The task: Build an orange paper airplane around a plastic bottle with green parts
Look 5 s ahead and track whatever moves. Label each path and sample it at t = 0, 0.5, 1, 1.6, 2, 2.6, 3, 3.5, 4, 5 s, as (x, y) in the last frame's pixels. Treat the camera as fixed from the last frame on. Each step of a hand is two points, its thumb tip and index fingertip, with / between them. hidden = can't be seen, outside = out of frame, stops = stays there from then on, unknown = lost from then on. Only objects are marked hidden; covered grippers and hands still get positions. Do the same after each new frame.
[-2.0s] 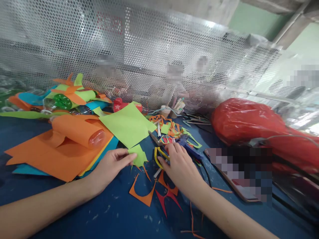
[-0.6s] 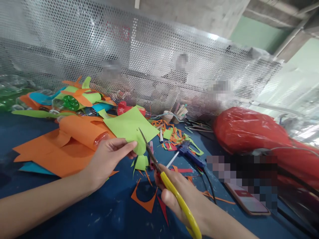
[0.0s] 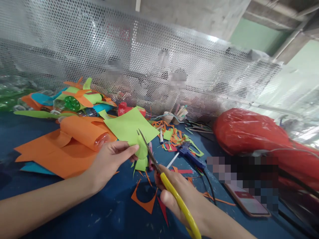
scissors with yellow and red handles: (161, 175) (161, 175) (161, 174) (161, 174) (160, 174) (170, 162) (168, 156) stops
rounded green paper cutout: (141, 149) (141, 150) (142, 151) (141, 151) (141, 151) (139, 149) (141, 154) (144, 162) (142, 165) (134, 171)
rounded green paper cutout: (142, 151) (142, 151) (142, 153) (142, 152) (142, 153) (140, 150) (142, 158) (149, 179) (148, 180) (149, 182)
left hand: (139, 146)/(139, 155) (140, 146)/(139, 156) (141, 147)/(140, 157) (141, 147)/(142, 155) (141, 147)/(140, 155) (140, 146)/(138, 152) (139, 153)/(138, 147) (144, 166)/(146, 162) (139, 169)/(150, 157) (133, 172)/(137, 172)
right hand: (160, 194)/(155, 186) (161, 192)/(155, 185) (161, 191)/(155, 184) (158, 192)/(160, 189) (158, 191)/(165, 190) (162, 160)/(172, 175) (170, 158)/(174, 157) (151, 173)/(154, 171) (153, 176)/(149, 177) (155, 177)/(149, 177)

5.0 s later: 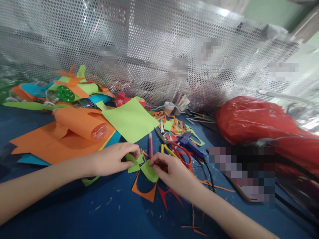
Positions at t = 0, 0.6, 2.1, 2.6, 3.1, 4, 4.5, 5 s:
blue hot glue gun: (190, 145) (190, 145) (190, 145) (190, 145) (190, 145) (190, 145) (188, 140) (188, 134)
rounded green paper cutout: (133, 161) (137, 158) (146, 145) (146, 148) (146, 148) (142, 147) stops
rounded green paper cutout: (150, 171) (149, 174) (154, 167) (153, 170) (152, 170) (148, 174) (142, 176) (142, 176)
left hand: (133, 162)/(137, 162) (141, 158)/(145, 158) (146, 151)/(151, 144) (145, 153)/(140, 147) (149, 159)/(150, 156) (144, 154)/(143, 156) (142, 150)/(137, 155) (142, 151)/(138, 156)
right hand: (156, 166)/(149, 167) (147, 166)/(149, 160) (152, 157)/(155, 157) (152, 158)/(155, 159) (152, 158)/(155, 159) (150, 163)/(150, 159) (191, 144)/(189, 142) (190, 144)/(192, 136)

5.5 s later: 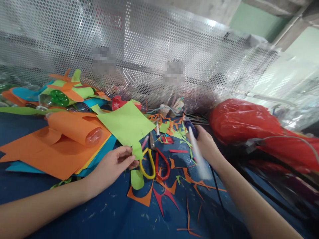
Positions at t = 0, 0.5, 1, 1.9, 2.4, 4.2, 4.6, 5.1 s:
blue hot glue gun: (190, 129) (187, 130) (175, 138) (178, 136) (182, 137) (186, 135) (180, 136) (181, 138)
rounded green paper cutout: (137, 151) (134, 146) (130, 143) hidden hidden (134, 150) stops
left hand: (137, 156)/(134, 159) (133, 150)/(133, 150) (129, 144)/(128, 144) (150, 140)/(153, 129) (163, 132)/(164, 135) unknown
right hand: (185, 133)/(188, 131) (177, 133)/(178, 140) (165, 142)/(166, 145) (169, 139)/(173, 147) (170, 139)/(174, 148) (173, 136)/(171, 145) (168, 138)/(167, 147) (168, 140)/(167, 148)

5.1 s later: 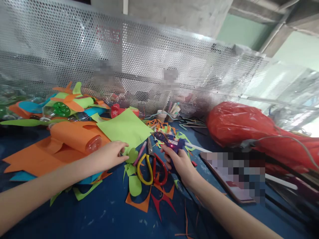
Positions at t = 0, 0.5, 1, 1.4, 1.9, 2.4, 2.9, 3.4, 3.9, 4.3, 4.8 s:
blue hot glue gun: (172, 142) (167, 144) (150, 173) (145, 177) (142, 179) (144, 180) (143, 181) (146, 177) (143, 183) (146, 176) (142, 181)
rounded green paper cutout: (132, 155) (126, 159) (121, 168) stops
left hand: (130, 155)/(130, 148) (129, 164)/(127, 160) (119, 176)/(115, 179) (118, 177)/(117, 178) (118, 176)/(117, 178) (117, 176)/(118, 178) (117, 176)/(117, 176) (116, 176)/(117, 177) (117, 174)/(116, 178) stops
right hand: (162, 144)/(163, 152) (158, 147)/(160, 157) (144, 184)/(143, 182) (140, 188)/(134, 182) (138, 190)/(131, 183) (139, 189)/(137, 184) (138, 190)/(135, 186) (142, 187)/(142, 183) (137, 192)/(135, 185) (140, 185)/(140, 180) (136, 190)/(132, 184)

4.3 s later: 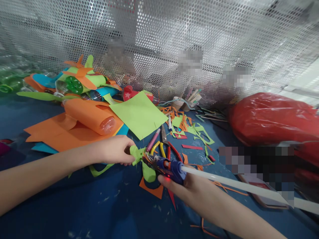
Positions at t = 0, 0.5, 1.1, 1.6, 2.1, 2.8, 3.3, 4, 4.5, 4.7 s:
blue hot glue gun: (169, 169) (166, 174) (169, 170) (188, 155) (193, 151) stops
rounded green paper cutout: (136, 154) (136, 154) (135, 154) (136, 154) (138, 154) (138, 154) (138, 165) stops
rounded green paper cutout: (149, 173) (149, 173) (149, 173) (149, 173) (149, 173) (149, 169) (142, 176) (142, 177) stops
left hand: (131, 160)/(132, 164) (133, 159)/(131, 162) (131, 160)/(131, 163) (132, 159)/(132, 162) (136, 159)/(132, 161) (135, 158)/(132, 162) (134, 170)/(132, 175) (134, 169)/(132, 174) stops
right hand: (160, 176)/(157, 169) (157, 182)/(149, 172) (160, 178)/(155, 172) (174, 161)/(170, 153) (195, 156)/(194, 146) (160, 168)/(154, 170) (157, 184)/(146, 180) (153, 185)/(145, 177) (150, 184)/(147, 185) (150, 184)/(146, 184)

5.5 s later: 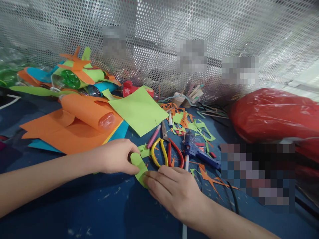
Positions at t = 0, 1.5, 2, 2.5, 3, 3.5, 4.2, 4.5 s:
rounded green paper cutout: (138, 163) (146, 173) (147, 171) (147, 172) (147, 174) (149, 173) (168, 149) (162, 149)
rounded green paper cutout: (143, 177) (147, 189) (148, 190) (149, 190) (149, 190) (148, 190) (163, 171) (157, 173)
left hand: (135, 169)/(131, 168) (142, 171)/(143, 176) (139, 173)/(139, 180) (142, 173)/(137, 179) (140, 174)/(141, 179) (139, 174)/(139, 176) (155, 160)/(160, 154) (154, 161)/(157, 156)
right hand: (148, 182)/(147, 183) (149, 178)/(151, 175) (154, 173)/(150, 176) (153, 173)/(150, 175) (152, 175)/(152, 176) (152, 174)/(155, 177) (164, 156)/(161, 156) (162, 159)/(164, 157)

